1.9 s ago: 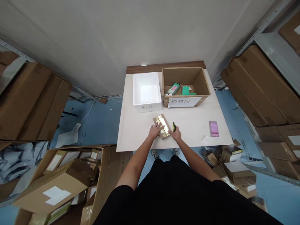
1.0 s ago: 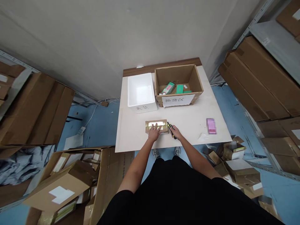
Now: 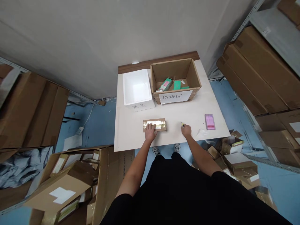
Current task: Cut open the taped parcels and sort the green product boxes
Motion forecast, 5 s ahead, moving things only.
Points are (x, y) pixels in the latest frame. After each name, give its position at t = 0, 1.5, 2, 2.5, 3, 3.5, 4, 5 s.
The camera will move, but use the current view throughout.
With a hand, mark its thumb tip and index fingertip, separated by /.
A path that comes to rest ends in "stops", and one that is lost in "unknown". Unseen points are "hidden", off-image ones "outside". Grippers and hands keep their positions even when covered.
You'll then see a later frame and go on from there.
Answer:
small taped cardboard parcel: (155, 125) (155, 126) (154, 129) (155, 129) (154, 128) (147, 126) stops
green product box: hidden hidden (152, 130) (152, 130) (152, 130) (152, 130) (142, 127) (141, 127)
right hand: (179, 126)/(180, 125) (154, 127)/(157, 121) (159, 127)/(159, 124) (162, 126)/(161, 123) (157, 125)/(152, 118) (147, 129)/(145, 124) (144, 134)/(144, 123) (144, 133)/(143, 131)

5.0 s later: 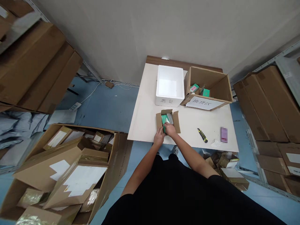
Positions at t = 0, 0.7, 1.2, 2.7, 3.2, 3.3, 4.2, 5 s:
small taped cardboard parcel: (167, 121) (167, 121) (162, 120) (159, 119) stops
green product box: (165, 121) (165, 120) (166, 116) (187, 122) (184, 121) stops
left hand: (164, 135)/(166, 134) (163, 135)/(166, 135) (160, 132)/(163, 131) (187, 122)/(184, 117) (185, 127)/(185, 117) (184, 126)/(184, 117) (182, 118)/(183, 116) (183, 126)/(184, 117)
right hand: (165, 128)/(163, 125) (162, 129)/(165, 119) (165, 124)/(167, 116) (186, 128)/(188, 120) (185, 127)/(187, 120) (184, 126)/(185, 119) (183, 124)/(184, 120) (182, 124)/(183, 120)

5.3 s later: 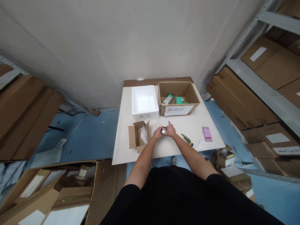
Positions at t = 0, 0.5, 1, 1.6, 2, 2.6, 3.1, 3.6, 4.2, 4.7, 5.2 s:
green product box: (164, 131) (164, 133) (167, 137) (167, 137) (167, 137) (167, 137) (167, 137) (166, 135) stops
pink bottle with silver lid: (164, 131) (169, 121) (169, 118) (169, 112) (170, 110) (169, 112) (165, 121) (162, 127) (164, 132) hidden hidden
left hand: (165, 137)/(165, 127) (165, 138)/(164, 126) (175, 117)/(166, 100) (172, 109)/(158, 90) (174, 109)/(159, 90) (171, 110)/(162, 94) (165, 119)/(162, 108) (162, 127)/(159, 118) (162, 130)/(160, 126) (161, 133)/(161, 127) (162, 136)/(163, 131)
right hand: (163, 133)/(165, 131) (170, 117)/(176, 114) (170, 109)/(175, 108) (167, 123)/(174, 103) (167, 124)/(177, 104) (167, 125)/(176, 105) (167, 131)/(169, 125) (166, 129)/(168, 135) (168, 130)/(169, 135) (167, 135)/(165, 132) (167, 135)/(165, 132)

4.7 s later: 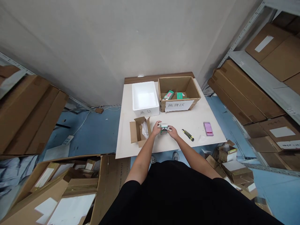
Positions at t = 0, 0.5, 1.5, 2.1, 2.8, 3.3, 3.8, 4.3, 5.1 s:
small taped cardboard parcel: (140, 131) (140, 131) (140, 131) (140, 131) (140, 131) (140, 131) (146, 130) (162, 127) (247, 140)
green product box: (164, 128) (164, 129) (164, 124) (173, 95) (186, 86) stops
left hand: (162, 128)/(162, 122) (162, 131)/(163, 126) (163, 126)/(162, 121) (171, 99)/(169, 92) (180, 86)/(177, 80) (140, 116)/(139, 110) (144, 145)/(144, 143) (158, 141)/(160, 140) (231, 147)/(233, 148)
right hand: (167, 130)/(166, 127) (167, 130)/(166, 127) (165, 127)/(167, 122) (176, 97)/(177, 94) (190, 86)/(189, 82) (146, 114)/(143, 108) (149, 144)/(148, 140) (166, 138)/(164, 137) (242, 155)/(238, 152)

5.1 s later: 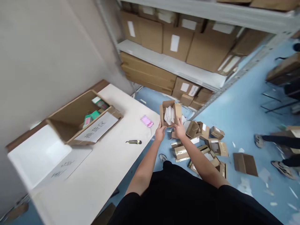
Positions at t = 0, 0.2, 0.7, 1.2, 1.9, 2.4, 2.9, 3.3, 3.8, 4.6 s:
small taped cardboard parcel: (170, 114) (195, 116) (192, 124) hidden hidden hidden hidden hidden hidden hidden
left hand: (165, 129)/(167, 127) (186, 128)/(188, 127) (190, 128)/(192, 120) (118, 153)/(112, 146) outside outside outside outside outside unknown
right hand: (174, 127)/(172, 127) (195, 130)/(193, 129) (197, 127)/(197, 121) (126, 143)/(119, 137) outside outside outside outside outside (116, 165)/(114, 157)

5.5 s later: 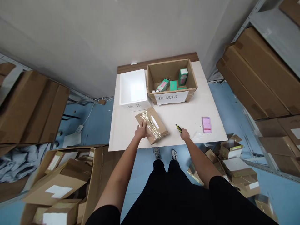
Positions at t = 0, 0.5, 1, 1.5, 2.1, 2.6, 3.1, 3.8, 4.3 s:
yellow and black utility knife: (180, 129) (147, 119) (145, 119) (146, 123) (151, 129) (157, 137) (166, 139) (169, 122) (169, 121)
left hand: (152, 137)/(146, 122) (154, 137)/(147, 122) (150, 137)/(149, 123) (150, 137)/(148, 122) (150, 137)/(148, 122) (149, 135)/(147, 122) (149, 135)/(147, 122) (149, 136)/(146, 128) (156, 138)/(158, 127)
right hand: (178, 131)/(179, 129) (152, 122)/(151, 114) (150, 123)/(149, 116) (151, 127)/(150, 119) (156, 134)/(154, 125) (162, 143)/(159, 134) (170, 145)/(168, 135) (164, 125)/(174, 120) (164, 124)/(172, 118)

